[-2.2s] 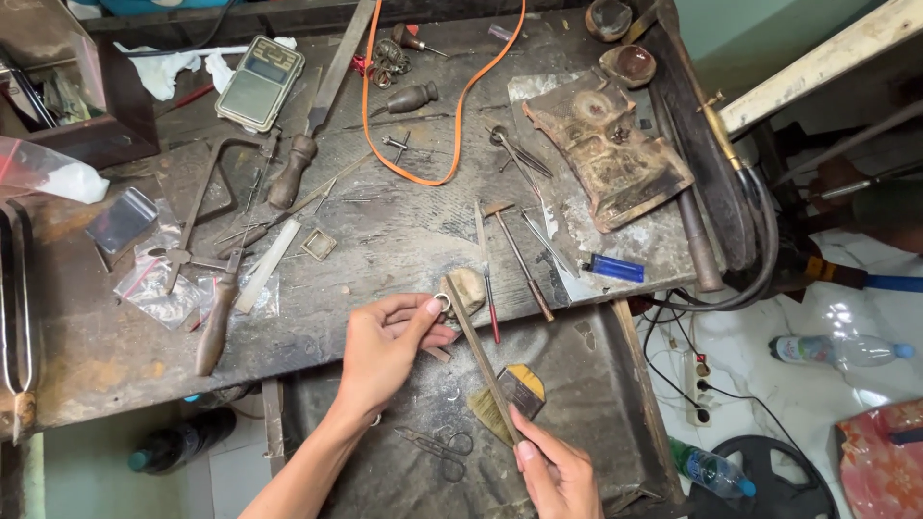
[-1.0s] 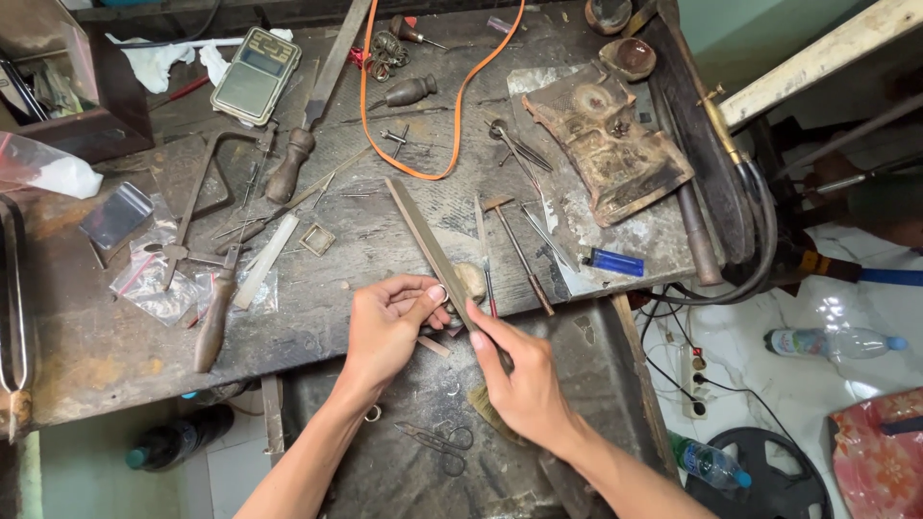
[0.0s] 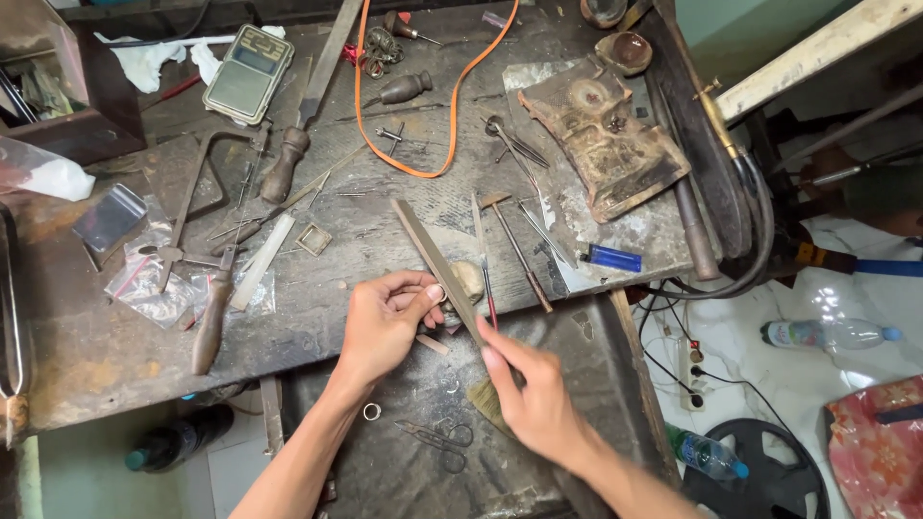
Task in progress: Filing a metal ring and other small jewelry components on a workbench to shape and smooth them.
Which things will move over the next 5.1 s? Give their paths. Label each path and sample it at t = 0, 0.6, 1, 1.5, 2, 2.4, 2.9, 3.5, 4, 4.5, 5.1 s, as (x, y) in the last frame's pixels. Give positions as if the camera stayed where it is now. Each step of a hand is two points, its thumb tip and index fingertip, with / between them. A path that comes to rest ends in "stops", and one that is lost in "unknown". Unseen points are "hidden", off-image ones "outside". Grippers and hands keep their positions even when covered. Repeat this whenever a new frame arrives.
long flat metal file: (498, 363) (531, 444) (493, 351) (531, 420) (490, 341) (472, 344) (469, 342) (509, 426) (497, 349) (498, 391) (529, 432)
left hand: (441, 290)/(443, 291) (439, 293)/(442, 290) (441, 292)/(443, 292) (438, 292)/(441, 290) (441, 291)/(435, 304) (443, 299)/(444, 295) (440, 294)/(442, 288) (442, 289)/(443, 283) (443, 291)/(444, 284) (441, 293)/(433, 292) (437, 292)/(414, 291)
right hand: (486, 358)/(478, 320) (525, 443)/(519, 406) (480, 348)/(472, 310) (525, 418)/(523, 380) (476, 334)/(465, 298) (464, 333)/(457, 299) (463, 337)/(459, 299) (498, 419)/(496, 380) (491, 351)/(481, 312) (491, 386)/(483, 350) (522, 432)/(518, 393)

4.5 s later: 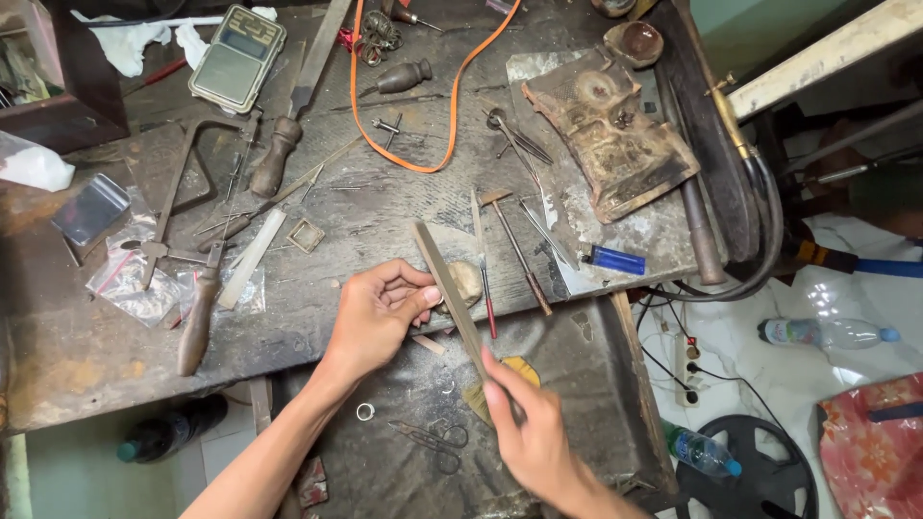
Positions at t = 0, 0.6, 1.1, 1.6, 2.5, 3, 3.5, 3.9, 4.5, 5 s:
long flat metal file: (496, 398) (526, 439) (477, 336) (470, 347) (485, 362) (517, 437) (481, 344) (514, 416) (479, 344) (466, 350)
left hand: (438, 294)/(430, 293) (434, 293)/(410, 293) (435, 296)/(404, 283) (438, 304)/(437, 298) stops
right hand: (488, 393)/(481, 354) (520, 439)/(516, 398) (466, 325)/(454, 288) (461, 341)/(454, 299) (473, 357)/(468, 313) (514, 431)/(508, 393) (467, 332)/(456, 294) (509, 412)/(501, 372) (467, 334)/(460, 293) (459, 340)/(456, 300)

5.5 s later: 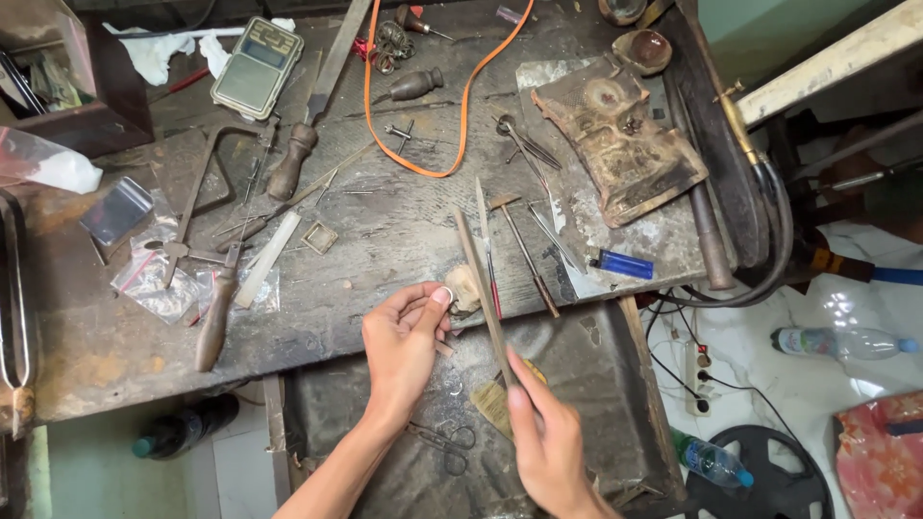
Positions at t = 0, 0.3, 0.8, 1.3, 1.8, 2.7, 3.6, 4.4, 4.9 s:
long flat metal file: (515, 392) (512, 450) (494, 340) (511, 428) (499, 364) (482, 338) (525, 461) (507, 381) (493, 391)
right hand: (512, 397)/(509, 352) (506, 441)/(502, 401) (491, 347)/(479, 307) (503, 419)/(494, 381) (493, 359)/(485, 319) (465, 322)/(457, 281) (516, 458)/(511, 420) (500, 381)/(496, 339) (480, 380)/(476, 340)

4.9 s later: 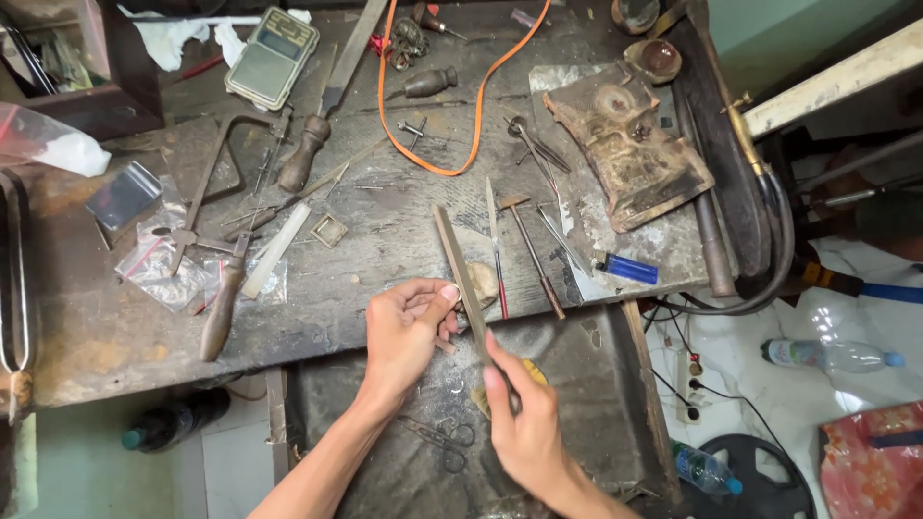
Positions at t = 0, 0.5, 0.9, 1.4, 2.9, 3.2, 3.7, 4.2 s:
long flat metal file: (500, 388) (526, 446) (497, 349) (526, 439) (486, 330) (485, 340) (527, 454) (494, 338)
right hand: (488, 376)/(484, 337) (522, 438)/(516, 399) (487, 340)/(479, 301) (525, 431)/(515, 393) (477, 311)/(464, 279) (479, 321)/(473, 284) (525, 449)/(517, 416) (483, 319)/(470, 287)

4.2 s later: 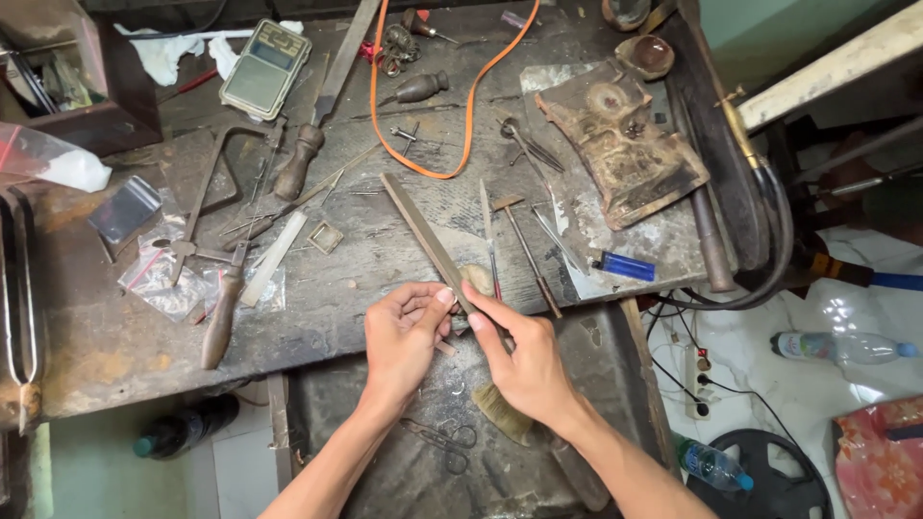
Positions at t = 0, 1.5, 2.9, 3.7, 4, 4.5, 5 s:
long flat metal file: (489, 340) (504, 385) (518, 452) (527, 460) (499, 355) (484, 360) (527, 463)
right hand: (478, 322)/(465, 290) (493, 375)/(486, 335) (512, 439)/(509, 400) (523, 448)/(516, 414) (483, 340)/(475, 300) (475, 340)/(468, 301) (521, 452)/(514, 414)

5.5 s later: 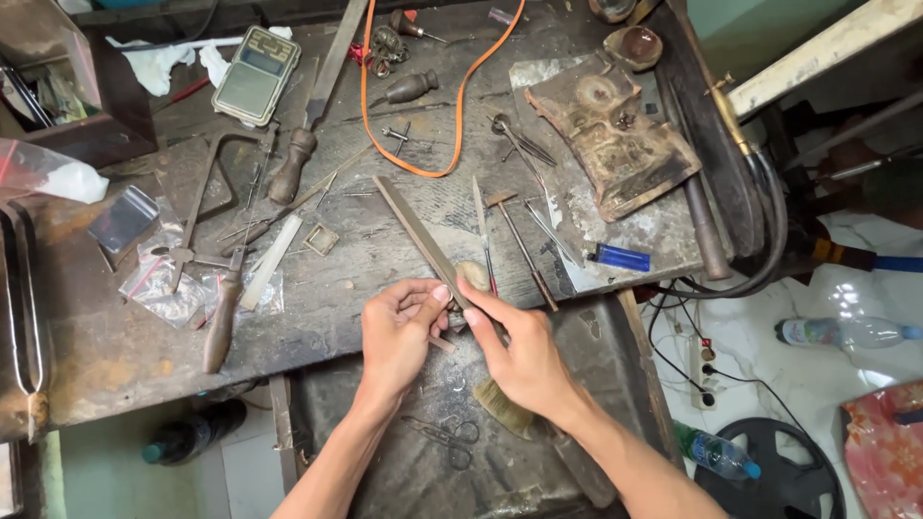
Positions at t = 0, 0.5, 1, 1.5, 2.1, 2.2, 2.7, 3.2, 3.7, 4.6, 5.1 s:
long flat metal file: (487, 337) (517, 428) (510, 380) (494, 338) (484, 348) (497, 376) (500, 371) (529, 433) (493, 331) (531, 423) (529, 421)
left hand: (448, 290)/(450, 287) (447, 292)/(450, 291) (446, 293)/(447, 291) (445, 293)/(442, 294) (446, 297)/(449, 293) (444, 295)/(450, 295) (446, 294)/(450, 293) (446, 295)/(451, 295) (444, 293)/(445, 300) (430, 300)/(433, 276) (423, 293)/(438, 284)
right hand: (471, 318)/(459, 283) (507, 413)/(500, 374) (501, 376)/(493, 336) (476, 330)/(466, 295) (477, 338)/(469, 297) (493, 368)/(486, 327) (485, 358)/(477, 316) (522, 420)/(515, 379) (470, 314)/(457, 277) (512, 414)/(531, 376) (511, 414)/(529, 376)

